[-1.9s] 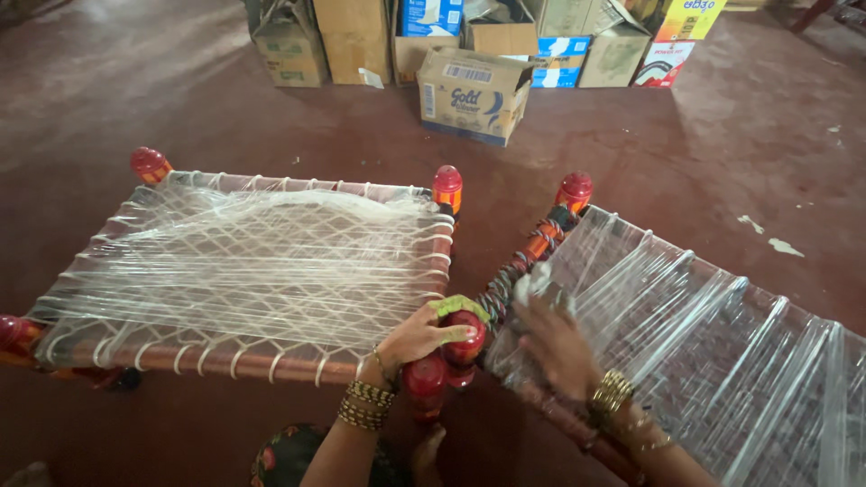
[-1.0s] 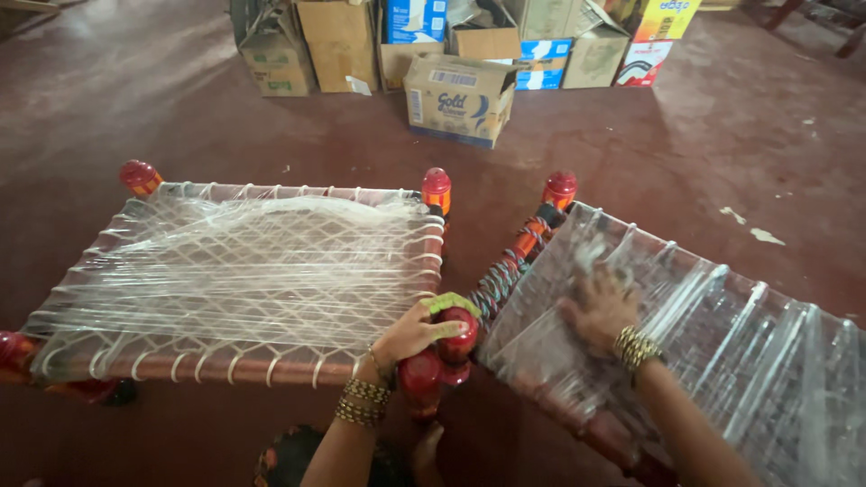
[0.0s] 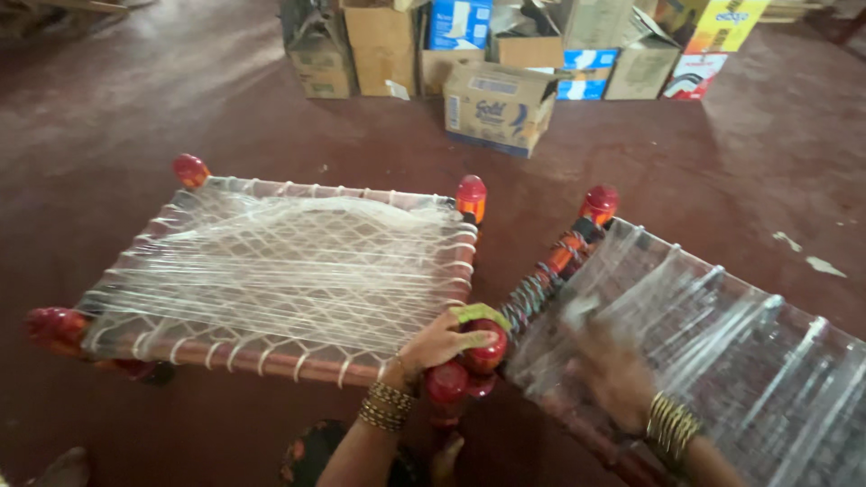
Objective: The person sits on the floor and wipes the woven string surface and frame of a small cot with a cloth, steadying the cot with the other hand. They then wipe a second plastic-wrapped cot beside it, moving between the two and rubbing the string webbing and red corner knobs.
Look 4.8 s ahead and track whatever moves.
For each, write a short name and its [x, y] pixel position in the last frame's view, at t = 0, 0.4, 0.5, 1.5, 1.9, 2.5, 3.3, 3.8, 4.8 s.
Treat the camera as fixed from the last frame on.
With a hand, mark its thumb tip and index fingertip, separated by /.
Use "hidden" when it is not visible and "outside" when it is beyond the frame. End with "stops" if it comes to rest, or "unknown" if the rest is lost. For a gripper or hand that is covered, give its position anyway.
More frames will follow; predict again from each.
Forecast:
grey-white wiping cloth: [582, 317] [503, 312] [462, 304] [456, 316] [464, 318] [471, 320] [463, 315] [463, 314] [470, 322]
left hand: [493, 337]/[504, 330] [454, 291]/[477, 289] [445, 289]/[473, 286] [451, 288]/[470, 286] stops
right hand: [574, 372]/[571, 332] [497, 377]/[508, 319] [465, 347]/[472, 318] [463, 295]/[464, 297] [466, 327]/[465, 312] [469, 350]/[472, 332] [472, 326]/[474, 313] [473, 316]/[476, 305] [468, 349]/[468, 332]

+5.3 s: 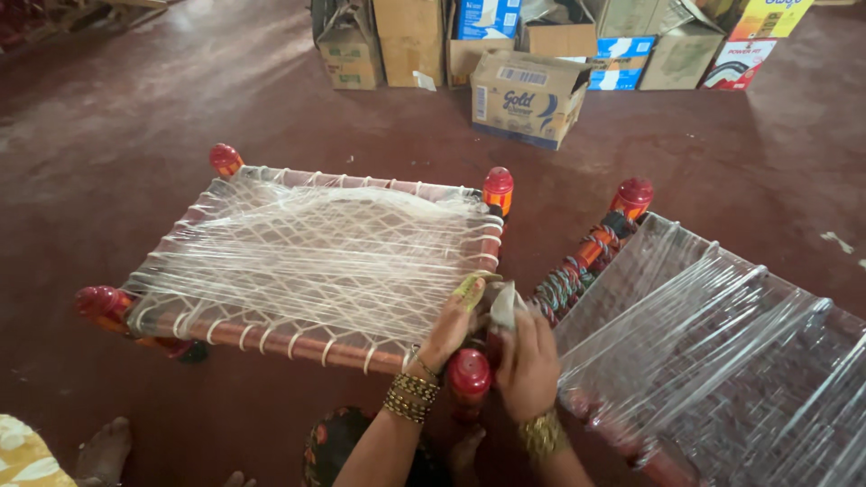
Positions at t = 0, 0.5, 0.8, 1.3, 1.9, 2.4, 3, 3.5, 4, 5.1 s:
grey-white wiping cloth: [503, 307] [511, 306] [510, 307] [543, 319] [511, 313] [516, 315] [558, 314] [544, 322] [488, 290] [486, 304]
left hand: [478, 281]/[497, 280] [479, 280]/[497, 277] [481, 280]/[498, 279] [481, 280]/[500, 280] [486, 286]/[500, 279] [486, 285]/[501, 278] [516, 324]/[521, 302] [518, 321]/[514, 282] [502, 306]/[507, 289] [488, 279]/[501, 275]
right hand: [507, 329]/[512, 307] [514, 332]/[524, 308] [516, 330]/[526, 305] [528, 350]/[542, 323] [495, 333]/[520, 309] [507, 340]/[526, 317] [536, 343]/[558, 311] [522, 368]/[537, 348] [504, 301]/[498, 285] [489, 320]/[490, 306]

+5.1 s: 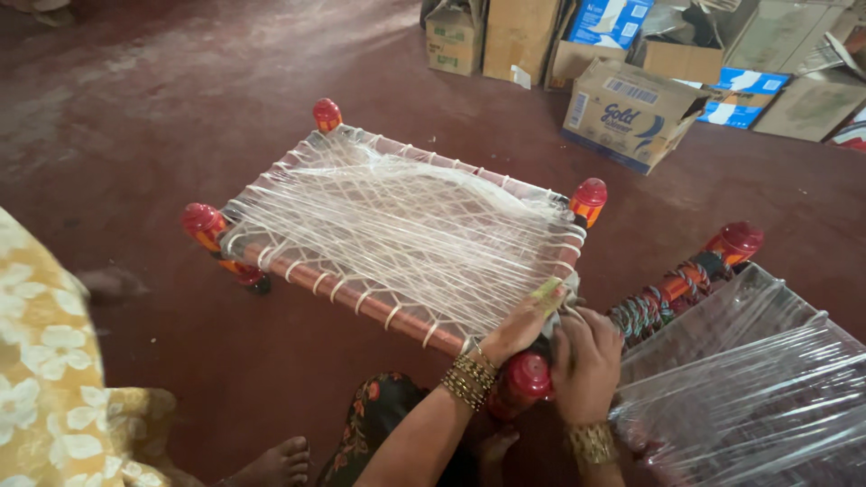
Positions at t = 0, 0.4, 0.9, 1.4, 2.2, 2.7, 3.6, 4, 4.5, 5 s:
grey-white wiping cloth: [562, 314] [571, 343] [601, 345] [557, 326] [572, 340] [565, 319] [577, 347] [598, 371] [561, 330] [544, 370]
left hand: [560, 289]/[573, 289] [565, 291]/[578, 287] [564, 288]/[579, 287] [559, 283]/[578, 290] [569, 289]/[582, 291] [570, 291]/[579, 293] [569, 295]/[581, 289] [571, 295]/[584, 291] [543, 277]/[560, 272] [539, 269]/[574, 278]
right hand: [561, 330]/[566, 317] [570, 352]/[572, 318] [590, 375]/[601, 349] [562, 317]/[564, 299] [581, 360]/[580, 321] [569, 337]/[582, 305] [580, 370]/[595, 320] [618, 375]/[600, 321] [567, 305]/[561, 283] [557, 391]/[550, 355]

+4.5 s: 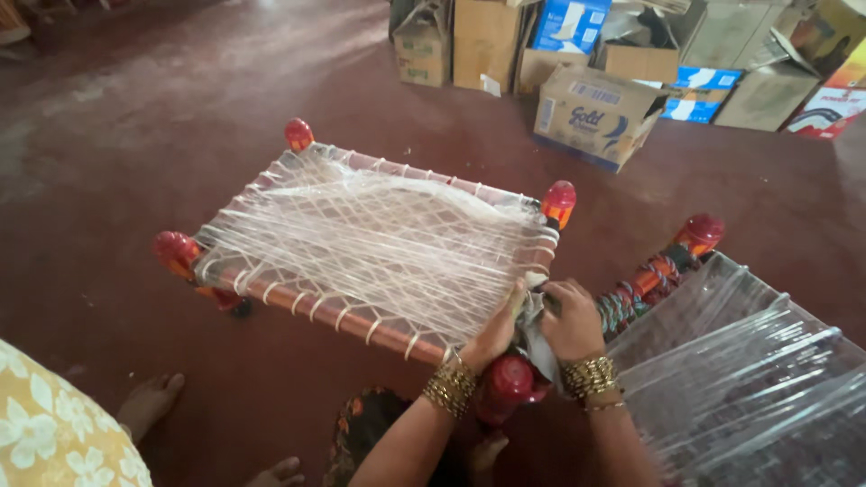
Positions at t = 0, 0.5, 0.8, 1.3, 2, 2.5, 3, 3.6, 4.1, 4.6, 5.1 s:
grey-white wiping cloth: [537, 331] [521, 373] [481, 356] [510, 381] [500, 376] [480, 359] [544, 402] [526, 332] [544, 361] [569, 322] [527, 326]
left hand: [517, 281]/[534, 274] [513, 273]/[548, 279] [509, 277]/[556, 285] [506, 271]/[546, 281] [506, 268]/[546, 280] [510, 267]/[553, 286] [514, 275]/[546, 285] [522, 275]/[538, 277] [525, 279]/[547, 283] [522, 280]/[541, 281] [523, 284]/[539, 283]
right hand: [542, 306]/[534, 286] [535, 392]/[526, 357] [495, 343]/[489, 303] [510, 405]/[505, 387] [512, 387]/[505, 367] [497, 367]/[491, 345] [563, 408]/[564, 377] [535, 330]/[540, 323] [562, 343]/[565, 318] [586, 302]/[584, 304] [541, 309]/[547, 309]

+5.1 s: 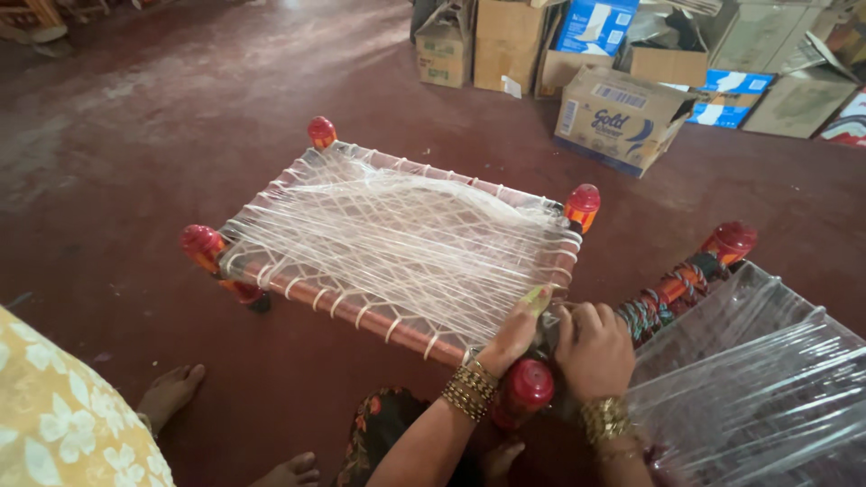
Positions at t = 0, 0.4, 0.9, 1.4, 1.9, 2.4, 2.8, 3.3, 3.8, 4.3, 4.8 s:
grey-white wiping cloth: [549, 331] [559, 348] [570, 353] [559, 353] [568, 356] [553, 340] [551, 336] [551, 338] [566, 344] [553, 302] [560, 332]
right hand: [565, 314]/[571, 314] [571, 352]/[567, 323] [587, 368]/[570, 330] [566, 355]/[555, 332] [589, 354]/[572, 333] [568, 340]/[567, 331] [569, 339]/[570, 320] [561, 319]/[563, 314] [574, 390]/[569, 350] [560, 339]/[572, 306] [571, 352]/[580, 333]

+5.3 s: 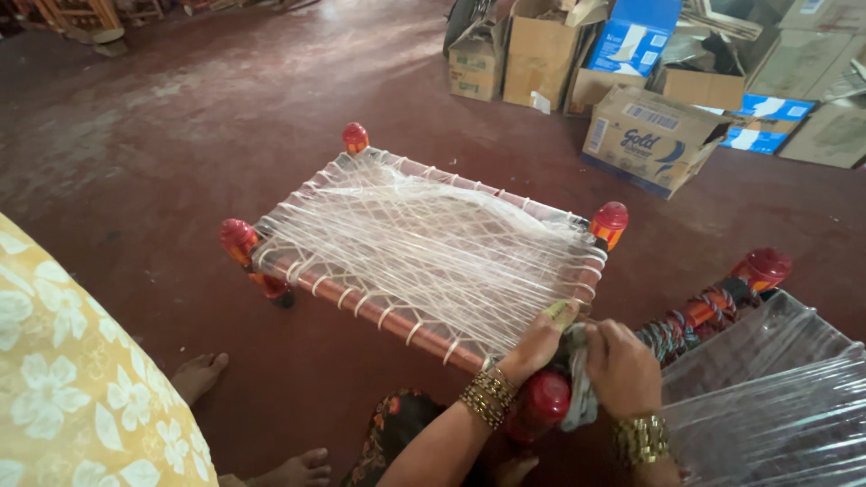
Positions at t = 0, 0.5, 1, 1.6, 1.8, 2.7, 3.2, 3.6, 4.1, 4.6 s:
grey-white wiping cloth: [579, 376] [582, 367] [580, 351] [614, 381] [572, 362] [579, 367] [585, 369] [578, 371] [574, 355] [590, 351]
right hand: [588, 328]/[591, 331] [595, 360]/[598, 343] [591, 374]/[587, 350] [635, 391]/[627, 351] [595, 363]/[590, 342] [593, 318]/[598, 326] [606, 319]/[601, 324] [598, 331]/[593, 330] [597, 345]/[596, 338] [601, 364]/[610, 338]

